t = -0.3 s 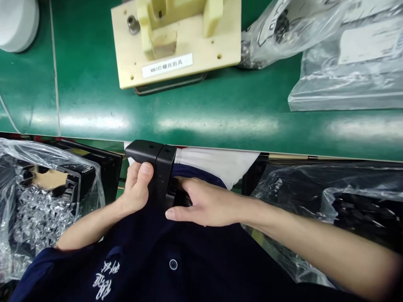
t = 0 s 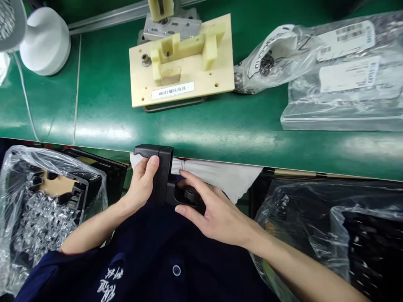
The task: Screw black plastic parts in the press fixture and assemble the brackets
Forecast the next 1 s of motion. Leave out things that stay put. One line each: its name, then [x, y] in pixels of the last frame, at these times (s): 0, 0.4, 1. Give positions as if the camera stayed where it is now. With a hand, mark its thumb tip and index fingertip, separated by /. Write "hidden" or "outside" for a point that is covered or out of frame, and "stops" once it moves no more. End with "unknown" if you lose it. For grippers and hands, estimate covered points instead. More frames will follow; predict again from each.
assembled black bracket with wheel: [165, 176] [176, 178] [232, 173]
left hand: [155, 152]/[159, 168] [166, 164]/[171, 176] [259, 167]/[230, 161]
right hand: [178, 203]/[176, 168] [194, 180]/[195, 153] [215, 206]/[218, 180]

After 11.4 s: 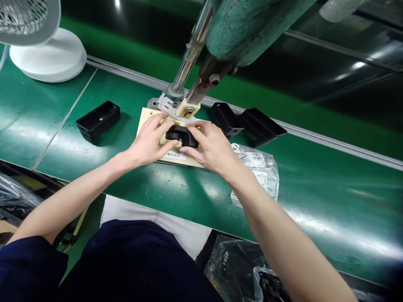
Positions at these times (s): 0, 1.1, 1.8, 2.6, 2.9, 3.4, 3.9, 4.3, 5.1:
small metal fastener: hidden [241, 164] [227, 193] [200, 181] [190, 181] [182, 126] [181, 120] stops
left hand: [176, 141]/[175, 124] [174, 145]/[177, 127] [201, 188]/[210, 187] [197, 175]/[195, 180] [186, 177]/[190, 183] [167, 126]/[172, 118] [180, 123]/[185, 106] [180, 121]/[186, 108] [183, 118]/[184, 107]
right hand: [177, 149]/[183, 126] [240, 162]/[237, 162] [233, 190]/[230, 188] [204, 181]/[199, 180] [195, 181]/[194, 189] [186, 125]/[183, 129] [184, 120]/[177, 121] [185, 119]/[177, 122] [184, 117]/[182, 120]

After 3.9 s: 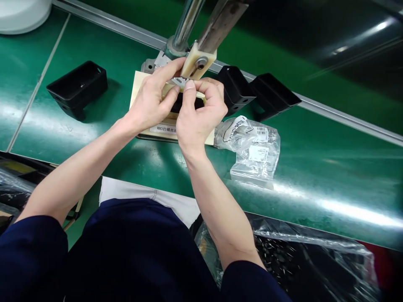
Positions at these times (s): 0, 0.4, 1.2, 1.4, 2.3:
left hand: [186, 84]/[194, 59] [187, 80]/[195, 61] [190, 76]/[191, 62] [192, 77]/[193, 60] [188, 75]/[188, 66]

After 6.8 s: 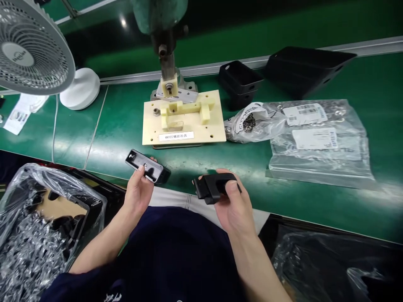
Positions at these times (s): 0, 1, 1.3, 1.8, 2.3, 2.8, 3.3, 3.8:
black ribbed wheel arm: [214, 185] [220, 181] [224, 184] [230, 183] [240, 197] [227, 188] [226, 203] [230, 198]
small black wheel with axle: hidden [233, 187] [235, 197] [246, 181] [257, 189] hidden hidden hidden
hollow black plastic bracket housing: [148, 168] [153, 168] [150, 175] [158, 188] [168, 198] [170, 200] [172, 205] [178, 187]
left hand: [143, 161]/[148, 157] [145, 167]/[155, 156] [140, 172]/[142, 167] [154, 178]/[174, 177] [167, 190]/[180, 190] [170, 188]/[181, 191] [177, 194]/[176, 192] [182, 208]/[181, 183]
right hand: [229, 178]/[218, 172] [213, 182]/[226, 172] [218, 187]/[233, 174] [231, 177]/[226, 167] [243, 188]/[235, 180] [243, 189]/[229, 173] [223, 214]/[232, 184] [227, 209]/[242, 183]

